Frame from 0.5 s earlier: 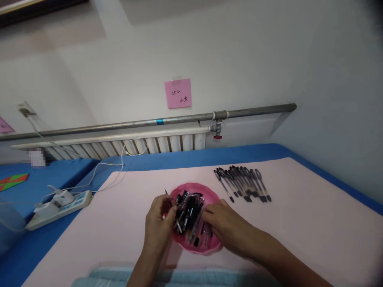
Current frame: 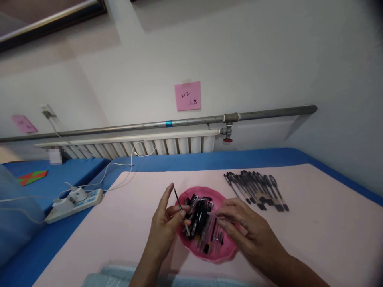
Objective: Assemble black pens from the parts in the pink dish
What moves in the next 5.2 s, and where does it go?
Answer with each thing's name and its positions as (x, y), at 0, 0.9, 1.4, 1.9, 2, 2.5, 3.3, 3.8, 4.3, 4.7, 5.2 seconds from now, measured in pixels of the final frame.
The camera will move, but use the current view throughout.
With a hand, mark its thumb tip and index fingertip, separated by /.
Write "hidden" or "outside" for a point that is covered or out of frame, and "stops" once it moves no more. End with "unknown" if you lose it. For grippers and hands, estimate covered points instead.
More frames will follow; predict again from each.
black ink refill: (181, 210) (179, 208) (179, 208) (180, 209) (180, 209) (181, 210) (187, 208) (227, 209) (246, 213) (244, 203) (242, 203)
clear pen barrel: (232, 223) (220, 242) (221, 242) (222, 243) (222, 243) (221, 242) (206, 226) (230, 218) (247, 221) (244, 209) (242, 209)
left hand: (186, 209)/(169, 184) (179, 204)/(175, 203) (179, 204)/(175, 203) (178, 204)/(176, 204) (178, 204)/(176, 204) (180, 205)/(177, 205) (191, 208)/(193, 209) (177, 204)/(174, 197) (167, 216)/(169, 209) (198, 244)/(203, 252) (200, 252)/(205, 253)
right hand: (223, 219)/(216, 218) (220, 247)/(209, 244) (220, 245)/(208, 242) (220, 245)/(208, 243) (220, 246)/(208, 243) (220, 245)/(208, 242) (212, 235)/(203, 222) (224, 214)/(220, 212) (245, 206)/(236, 208) (241, 201)/(234, 203) (239, 200)/(233, 204)

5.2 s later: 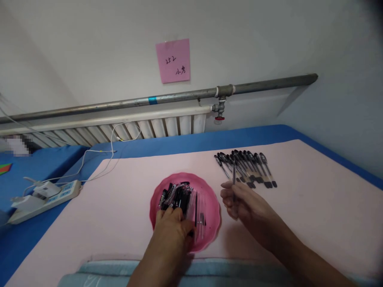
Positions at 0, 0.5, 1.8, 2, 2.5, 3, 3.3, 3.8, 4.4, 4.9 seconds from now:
black ink refill: (234, 186) (237, 186) (260, 186) (262, 186) (253, 190) (250, 190) (247, 191) (243, 192) stops
clear pen barrel: (234, 192) (237, 192) (252, 190) (254, 189) (246, 193) (242, 193) (240, 193) (236, 195) stops
small black end plug: hidden hidden (216, 202) (216, 203) (216, 206) (213, 204) (211, 204) (209, 207) (209, 208) (215, 214)
left hand: (189, 236)/(194, 236) (190, 227)/(190, 231) (215, 205)/(207, 200) (215, 203)/(207, 200) (216, 207)/(206, 204) (206, 193)/(216, 208) (217, 204)/(212, 209) (211, 199)/(204, 211) (218, 207)/(211, 211) (214, 203)/(208, 214)
right hand: (232, 183)/(224, 187) (234, 181)/(227, 185) (248, 188)/(242, 187) (246, 191)/(239, 188) (238, 194)/(232, 190) (236, 190)/(232, 193) (234, 190)/(230, 194) (230, 193)/(227, 197) (231, 191)/(229, 195) (228, 193)/(226, 198)

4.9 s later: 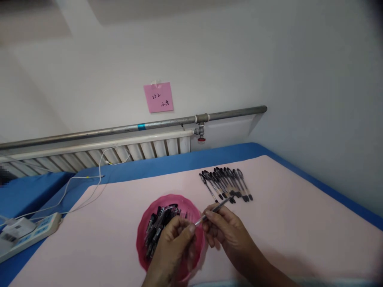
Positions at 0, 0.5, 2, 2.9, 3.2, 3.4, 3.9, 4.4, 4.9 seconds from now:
black ink refill: (217, 207) (217, 209) (206, 214) (203, 218) (203, 217) (202, 214) (192, 225) (194, 234) hidden
clear pen barrel: (213, 210) (214, 215) (210, 219) (207, 223) (207, 222) (207, 218) (198, 229) (201, 239) (208, 217)
black rubber grip sleeve: hidden hidden hidden hidden hidden (167, 212) (175, 214) (187, 228) (197, 208)
left hand: (195, 221)/(192, 233) (188, 214)/(190, 231) (150, 218)/(155, 218) (167, 224)/(171, 217) (166, 224)/(173, 221) (169, 213)/(167, 209) (174, 213)/(172, 208) (188, 226)/(185, 225) (157, 206)/(157, 207)
right hand: (205, 210)/(206, 215) (210, 207)/(208, 215) (200, 218)/(204, 223) (198, 221)/(200, 225) (198, 221)/(200, 225) (201, 217)/(197, 219) (198, 229)/(190, 229) (196, 233)/(189, 227) (200, 212)/(194, 209)

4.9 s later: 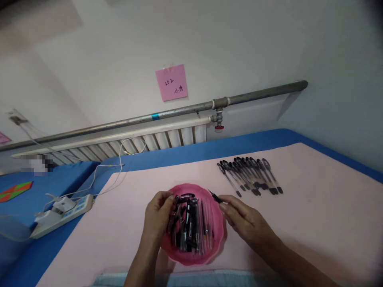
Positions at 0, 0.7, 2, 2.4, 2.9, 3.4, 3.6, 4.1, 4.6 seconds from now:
clear pen barrel: (230, 209) (232, 210) (230, 214) (223, 229) (227, 225) (227, 221) (224, 224) stops
black rubber grip sleeve: (217, 199) (217, 199) (216, 202) (207, 221) (210, 216) (212, 210) (210, 215) stops
silver pen tip cone: hidden hidden hidden (188, 201) (197, 205) (199, 203) (197, 202) (198, 204) (201, 206)
left hand: (175, 195)/(175, 196) (183, 204)/(187, 201) (185, 214)/(188, 214) (190, 203)/(187, 197) (199, 206)/(196, 202) (202, 206)/(198, 203) (195, 202)/(192, 199) (199, 204)/(196, 202) (203, 207)/(200, 203)
right hand: (221, 203)/(214, 200) (221, 203)/(212, 200) (221, 205)/(213, 208) (213, 226)/(206, 230) (215, 220)/(208, 225) (220, 218)/(213, 219) (217, 222)/(210, 224) (217, 221)/(210, 224) (218, 222)/(214, 228)

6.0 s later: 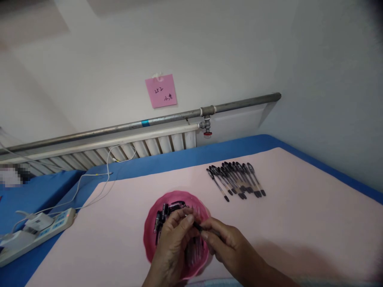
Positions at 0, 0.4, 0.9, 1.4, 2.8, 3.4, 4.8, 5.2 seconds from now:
clear pen barrel: (214, 237) (211, 235) (210, 240) (211, 240) (218, 220) (213, 234) (214, 227) (214, 226)
black rubber grip sleeve: (198, 227) (197, 225) (197, 226) (196, 225) (206, 205) (196, 227) (198, 220) (199, 220)
silver pen tip cone: hidden hidden hidden hidden (200, 197) (188, 222) (192, 215) (193, 214)
clear and black pen cap: hidden hidden hidden hidden hidden (177, 211) (170, 207) (169, 207)
left hand: (192, 213)/(192, 211) (189, 214)/(190, 213) (191, 215)/(191, 214) (189, 212)/(190, 211) (179, 226)/(177, 227) (179, 211)/(176, 209) (164, 203)/(168, 201) (163, 201)/(166, 201)
right hand: (201, 231)/(200, 238) (202, 232)/(200, 237) (199, 229)/(202, 236) (199, 229)/(204, 235) (208, 210)/(208, 216) (200, 232)/(199, 240) (204, 226)/(200, 231) (204, 226)/(201, 231)

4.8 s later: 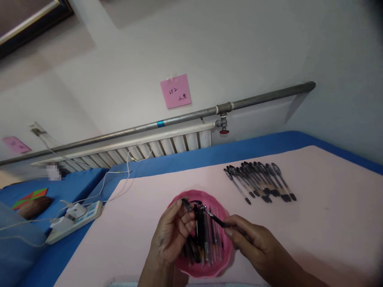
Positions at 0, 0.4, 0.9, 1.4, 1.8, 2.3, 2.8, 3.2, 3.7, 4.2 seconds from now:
clear pen barrel: (236, 230) (237, 229) (235, 228) (248, 235) (247, 235) (245, 234) (244, 233) (238, 244) (254, 283) outside
black rubber grip sleeve: (218, 221) (219, 221) (220, 216) (231, 207) (231, 206) (229, 207) (229, 206) (220, 221) (232, 256) (236, 266)
silver pen tip cone: (211, 215) (212, 215) (213, 210) (225, 195) (225, 195) (223, 196) (222, 195) (212, 211) hidden hidden
clear and black pen cap: (188, 206) (187, 206) (191, 209) (217, 218) (217, 219) (218, 220) (218, 222) hidden hidden hidden
left hand: (182, 202)/(186, 200) (182, 200)/(185, 200) (182, 200)/(182, 202) (207, 210)/(207, 210) (208, 211)/(207, 210) (209, 212)/(207, 212) (214, 215)/(213, 212) (209, 213)/(211, 213) (225, 238)/(220, 236) (228, 252)/(221, 243)
right hand: (225, 228)/(221, 233) (225, 228)/(221, 233) (226, 220)/(224, 226) (225, 225)/(228, 226) (227, 223)/(228, 228) (227, 223)/(231, 234) (227, 223)/(231, 232) (223, 232)/(229, 250) (238, 266)/(248, 280) (248, 271)/outside

